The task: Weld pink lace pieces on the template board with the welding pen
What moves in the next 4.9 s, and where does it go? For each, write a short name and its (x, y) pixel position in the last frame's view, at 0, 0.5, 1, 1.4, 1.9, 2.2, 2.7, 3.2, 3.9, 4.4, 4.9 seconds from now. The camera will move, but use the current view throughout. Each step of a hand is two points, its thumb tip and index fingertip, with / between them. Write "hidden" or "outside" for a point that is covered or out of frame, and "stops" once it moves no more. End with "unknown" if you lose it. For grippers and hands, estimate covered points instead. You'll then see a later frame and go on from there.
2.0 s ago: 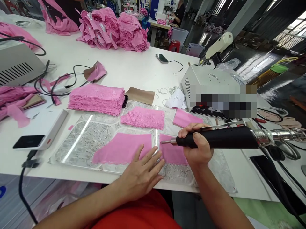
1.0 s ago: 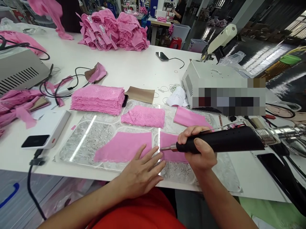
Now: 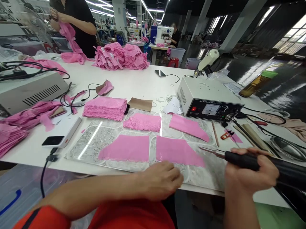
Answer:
black welding pen: (263, 166) (241, 168) (227, 169) stops
pink lined lace panel: (178, 151) (178, 151) (145, 140) (130, 151) (124, 154) (122, 154) (120, 155) (119, 155) (88, 125) (93, 128) (124, 122)
pink lined lace panel: (126, 148) (126, 148) (126, 148) (131, 153) (127, 155) (126, 156) (126, 156) (125, 158) (103, 127) (112, 127) (135, 120)
left hand: (179, 184)/(179, 181) (206, 165)/(206, 168) (135, 133)/(138, 135) (109, 148)/(113, 148) (101, 156)/(109, 154) (98, 165)/(104, 156) (95, 160)/(99, 162) (96, 154)/(98, 158) (86, 103)/(86, 105) (108, 99)/(114, 93) (137, 85)/(138, 73)

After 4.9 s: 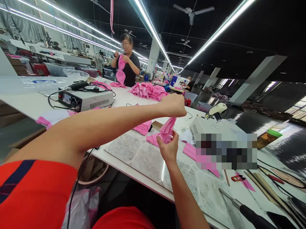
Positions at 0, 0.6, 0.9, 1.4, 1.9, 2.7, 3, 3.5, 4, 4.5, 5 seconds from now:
pink lined lace panel: (167, 130) (166, 131) (154, 125) (137, 120) stops
pink lined lace panel: (165, 134) (164, 135) (153, 127) (136, 121) hidden hidden hidden hidden hidden hidden hidden
sheer pink lace piece: hidden hidden hidden (158, 141) (163, 141) (162, 141) (161, 139) (146, 156) stops
left hand: (179, 113)/(178, 107) (161, 111)/(160, 110) (145, 110)/(143, 110) (129, 115)/(128, 114) (154, 140)/(156, 140) (153, 136)/(154, 137) (152, 137)/(153, 138) (132, 151)/(133, 153) (137, 142)/(136, 143) (147, 138)/(147, 141) (149, 137)/(147, 140)
right hand: (159, 135)/(170, 130) (178, 141)/(175, 140) (165, 122)/(162, 123) (151, 125)/(146, 122) (172, 148)/(169, 146) (170, 147)/(169, 145) (166, 146)/(164, 144) (157, 168)/(152, 166) (158, 144)/(155, 142) (159, 145)/(156, 144) (157, 141)/(155, 140)

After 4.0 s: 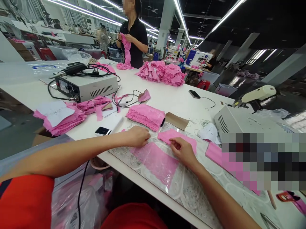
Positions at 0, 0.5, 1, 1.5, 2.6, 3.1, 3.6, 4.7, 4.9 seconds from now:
sheer pink lace piece: (178, 139) (179, 138) (180, 139) (179, 141) (197, 140) (215, 195) (212, 191) stops
plain pink fabric piece: hidden hidden hidden hidden hidden (240, 162) (240, 162) (224, 153) (227, 155)
left hand: (146, 141)/(145, 142) (159, 135)/(158, 139) (161, 135)/(158, 138) (161, 136)/(159, 136) (180, 140)/(179, 137) (186, 184)/(194, 186) (203, 166)/(203, 170) (218, 149)/(216, 146) (223, 150)/(218, 146)
right hand: (172, 144)/(169, 141) (173, 145)/(170, 143) (172, 140)/(169, 139) (165, 136)/(162, 138) (222, 143)/(215, 143) (258, 227)/(254, 228) (253, 188)/(246, 185) (226, 163)/(226, 158) (235, 165)/(231, 162)

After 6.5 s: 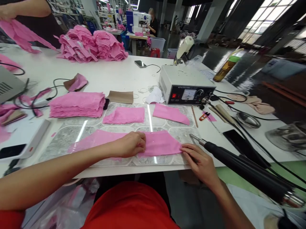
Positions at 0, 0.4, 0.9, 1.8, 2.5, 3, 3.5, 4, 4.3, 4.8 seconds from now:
plain pink fabric piece: (161, 144) (160, 146) (160, 146) (154, 152) (151, 147) (151, 147) (151, 147) (151, 147) (147, 144) (156, 143)
plain pink fabric piece: (160, 143) (160, 144) (160, 144) (157, 140) (107, 135) (117, 148) (113, 147) (110, 147) (108, 146) (99, 139)
left hand: (143, 149)/(141, 155) (143, 150)/(143, 155) (138, 160)/(143, 157) (138, 147)/(142, 147) (102, 118)/(111, 134) (97, 145)/(105, 137) (86, 144)/(97, 134) (87, 142)/(98, 135) (109, 146)/(120, 144) (137, 148)/(145, 141)
right hand: (186, 153)/(180, 150) (186, 154)/(181, 151) (185, 154)/(181, 151) (172, 145)/(167, 143) (99, 138)/(92, 142) (131, 139)/(133, 139) (128, 141)/(126, 141) (127, 153)/(123, 156) (160, 143)/(156, 143) (173, 150)/(168, 147)

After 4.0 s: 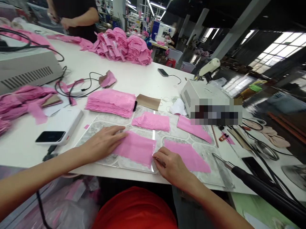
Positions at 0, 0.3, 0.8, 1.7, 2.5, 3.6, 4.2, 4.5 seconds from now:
black welding pen: (268, 192) (268, 192) (268, 192) (268, 192) (268, 192) (285, 202) outside outside
plain pink fabric piece: (187, 156) (181, 155) (186, 155) (186, 154) (189, 154) (183, 154) stops
plain pink fabric piece: (135, 148) (134, 147) (128, 139) stops
left hand: (120, 140)/(128, 134) (143, 149)/(151, 148) (166, 155)/(172, 150) (171, 156)/(175, 146) (182, 165)/(191, 158) (198, 165)/(206, 161) (198, 166)/(205, 164) (198, 166)/(205, 165)
right hand: (158, 159)/(153, 161) (191, 156)/(187, 154) (202, 166)/(198, 161) (212, 162)/(206, 157) (221, 172)/(211, 162) (238, 182)/(260, 180) (299, 189)/(301, 180) (288, 185)/(284, 180)

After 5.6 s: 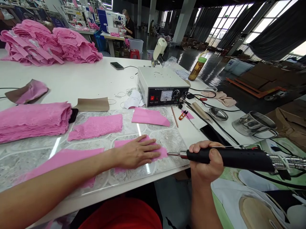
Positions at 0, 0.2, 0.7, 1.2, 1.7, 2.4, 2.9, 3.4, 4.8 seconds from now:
black welding pen: (232, 158) (236, 160) (227, 168) (183, 170) (157, 176) (242, 171) (233, 169) (199, 166) (155, 179)
left hand: (151, 162)/(161, 155) (152, 162)/(161, 156) (149, 160)/(157, 153) (104, 170)/(123, 168) (102, 174)/(122, 173) (105, 169)/(125, 168) (106, 168)/(125, 167) (108, 171)/(126, 168) (112, 173)/(127, 171)
right hand: (210, 150)/(211, 147) (217, 152)/(215, 147) (226, 170)/(221, 156) (177, 169)/(175, 154) (149, 173)/(147, 158) (217, 159)/(221, 154) (211, 159)/(216, 153) (204, 166)/(202, 158) (146, 175)/(145, 162)

